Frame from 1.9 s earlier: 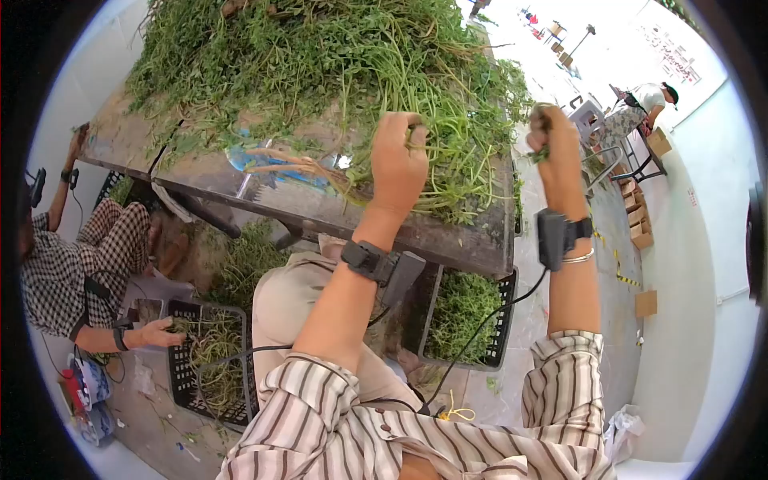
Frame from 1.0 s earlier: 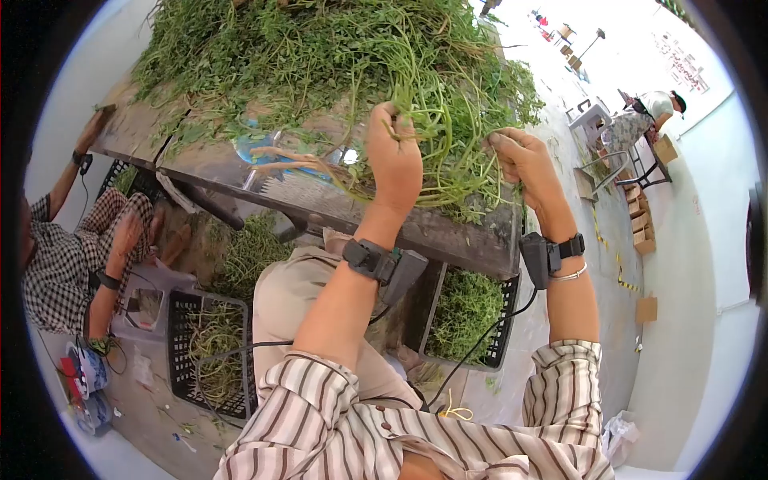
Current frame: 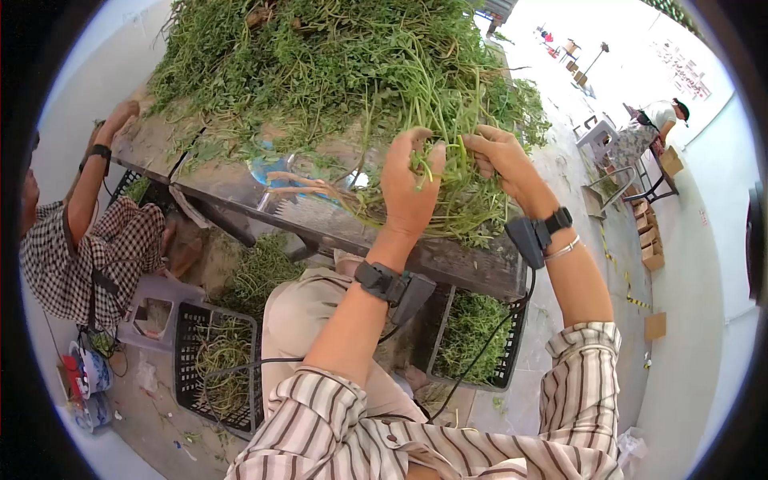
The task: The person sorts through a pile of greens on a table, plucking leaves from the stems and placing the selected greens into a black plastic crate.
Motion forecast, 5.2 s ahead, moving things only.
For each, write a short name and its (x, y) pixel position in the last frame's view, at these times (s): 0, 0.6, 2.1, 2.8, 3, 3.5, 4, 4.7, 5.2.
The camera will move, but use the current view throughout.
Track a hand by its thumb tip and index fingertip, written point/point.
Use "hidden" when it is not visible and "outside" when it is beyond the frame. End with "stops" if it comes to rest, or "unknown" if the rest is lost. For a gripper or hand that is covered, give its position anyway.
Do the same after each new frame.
long-stemmed green plant with root: (449, 170) (442, 169) (451, 169) (453, 170) (454, 172) (449, 168) (433, 165) (451, 169) (449, 160)
small bunch of plucked leaves: (422, 162) (449, 169) (465, 183) (462, 183) (461, 185) (460, 185) (450, 176) (435, 168) (449, 174)
small leafy sprig: hidden hidden (492, 163) (554, 309) hidden hidden hidden hidden hidden
left hand: (434, 145)/(426, 136) (468, 163)/(471, 150) (474, 184)/(476, 170) (478, 179)/(469, 171) (477, 179)/(468, 170) (480, 182)/(469, 173) (469, 171)/(459, 169) (451, 161)/(443, 153) (471, 172)/(475, 158)
right hand: (464, 137)/(474, 148) (474, 186)/(479, 185) (499, 161)/(503, 152) (559, 292)/(556, 291) (553, 293)/(551, 286) (574, 179)/(558, 174) (452, 108)/(445, 103) (508, 142)/(500, 143) (482, 174)/(476, 188)

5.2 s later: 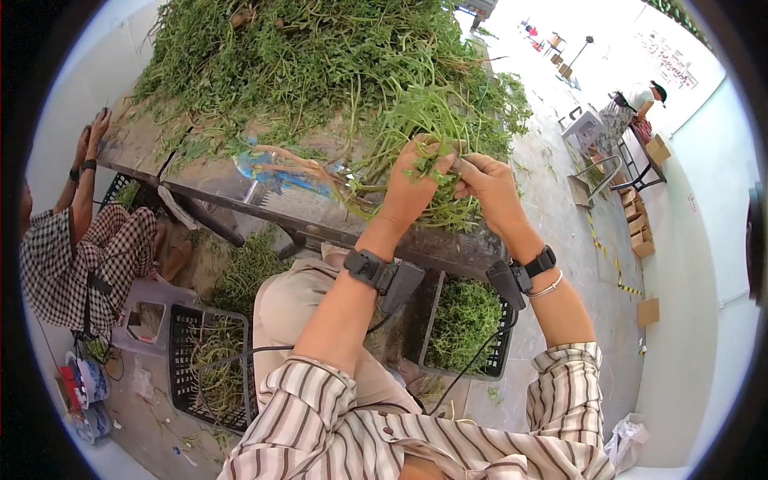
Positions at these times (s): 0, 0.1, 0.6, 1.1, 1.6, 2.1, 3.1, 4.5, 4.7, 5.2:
long-stemmed green plant with root: (427, 146) (427, 145) (431, 152) (435, 155) (431, 156) (430, 158) (420, 158) (409, 147) stops
small bunch of plucked leaves: (427, 160) (428, 159) (424, 162) (427, 165) (430, 167) (436, 174) (431, 168) (428, 158) stops
small leafy sprig: hidden hidden hidden (470, 136) (526, 141) hidden hidden hidden hidden hidden
left hand: (449, 156)/(453, 143) (450, 159)/(452, 145) (450, 157)/(450, 154) (452, 162)/(447, 154) (451, 167)/(448, 159) (456, 172)/(455, 168) (445, 170)/(447, 169) (449, 157)/(440, 156) stops
right hand: (459, 158)/(454, 172) (455, 162)/(452, 178) (483, 156)/(477, 141) (488, 154)/(480, 140) (532, 114)/(520, 114) (480, 140)/(461, 122) (589, 134)/(583, 134) (446, 80)/(439, 85) (450, 77)/(440, 76) (439, 77)/(430, 73)

